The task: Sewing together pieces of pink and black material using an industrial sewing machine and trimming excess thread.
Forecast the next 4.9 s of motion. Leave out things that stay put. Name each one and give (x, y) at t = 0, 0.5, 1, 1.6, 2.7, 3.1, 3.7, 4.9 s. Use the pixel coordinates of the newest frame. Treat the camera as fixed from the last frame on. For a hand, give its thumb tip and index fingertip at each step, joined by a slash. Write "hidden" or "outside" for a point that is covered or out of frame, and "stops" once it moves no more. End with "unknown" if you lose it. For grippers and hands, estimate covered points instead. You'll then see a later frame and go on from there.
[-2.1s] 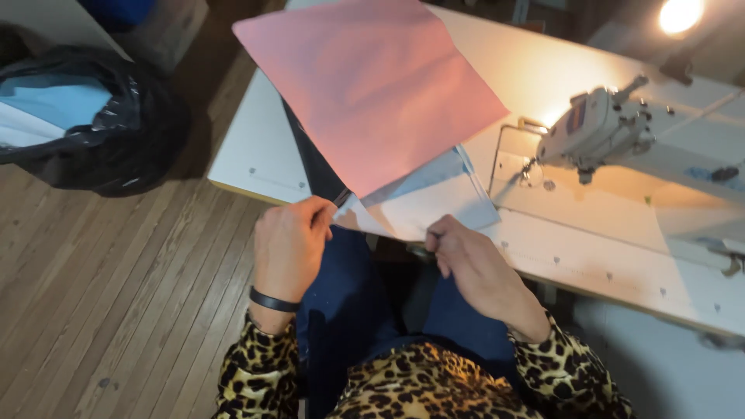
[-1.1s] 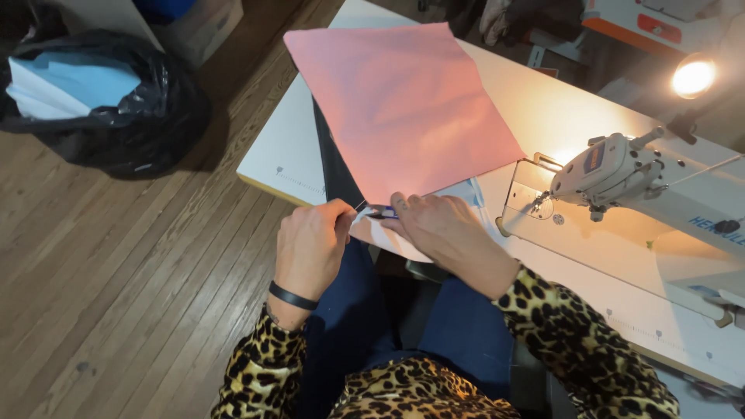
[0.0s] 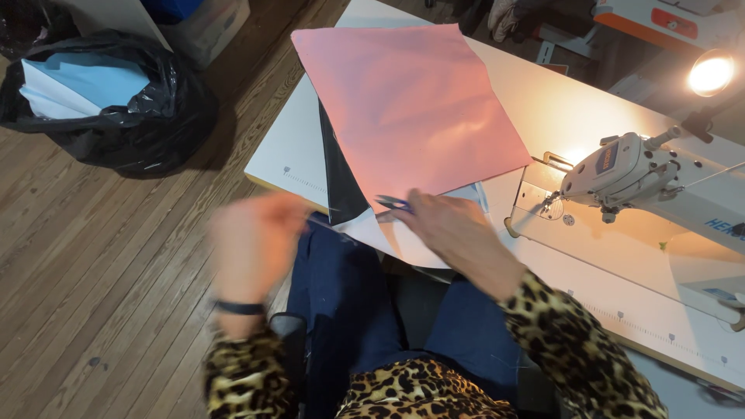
pink, black and pale blue fabric piece: (407, 126) (407, 126) (385, 132) (333, 236) (412, 254) (498, 268) (495, 271) (504, 281)
blue thread snips: (395, 204) (536, 258) (659, 306) (688, 314) stops
right hand: (401, 222)/(421, 210) (709, 326)/(718, 323) (654, 312)/(672, 301) (510, 285)/(513, 259) (543, 260)/(552, 249) (639, 219)/(650, 201) (584, 296)/(596, 286) (610, 246)/(641, 224)

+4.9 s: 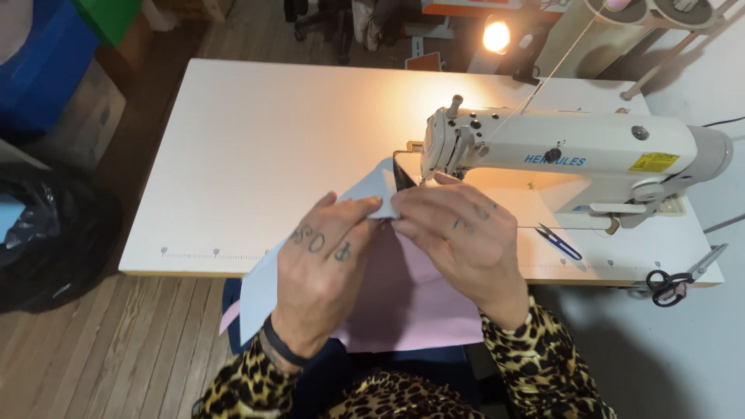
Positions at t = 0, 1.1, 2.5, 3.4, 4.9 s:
pink, black and pale blue fabric piece: (378, 274) (418, 294) (412, 296) (395, 283) (404, 311)
left hand: (370, 225)/(372, 216) (398, 262)/(403, 250) (376, 264)/(387, 249) (258, 299)/(248, 285) (241, 303)/(245, 295)
right hand: (396, 223)/(402, 198) (452, 259)/(449, 237) (482, 268)/(460, 239) (502, 188)/(499, 182) (534, 229)/(541, 222)

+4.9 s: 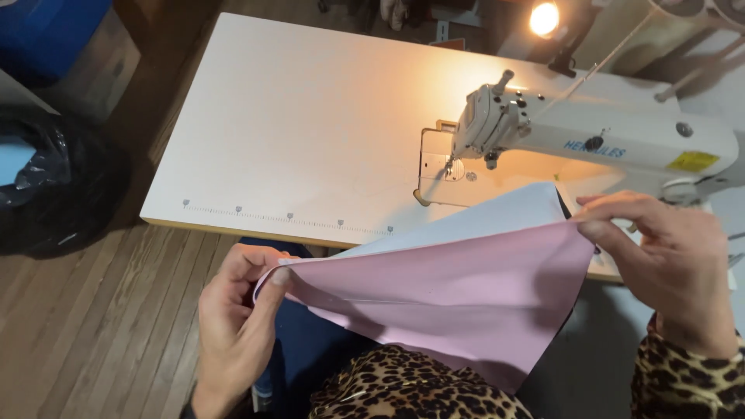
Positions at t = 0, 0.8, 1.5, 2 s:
pink, black and pale blue fabric piece: (448, 291) (415, 277) (409, 272) (418, 281)
left hand: (285, 266)/(289, 259) (283, 244)/(283, 243) (291, 233)/(291, 230) (293, 227)/(294, 233)
right hand: (584, 225)/(593, 218) (535, 217)/(531, 210) (534, 232)/(531, 228) (533, 236)/(530, 228)

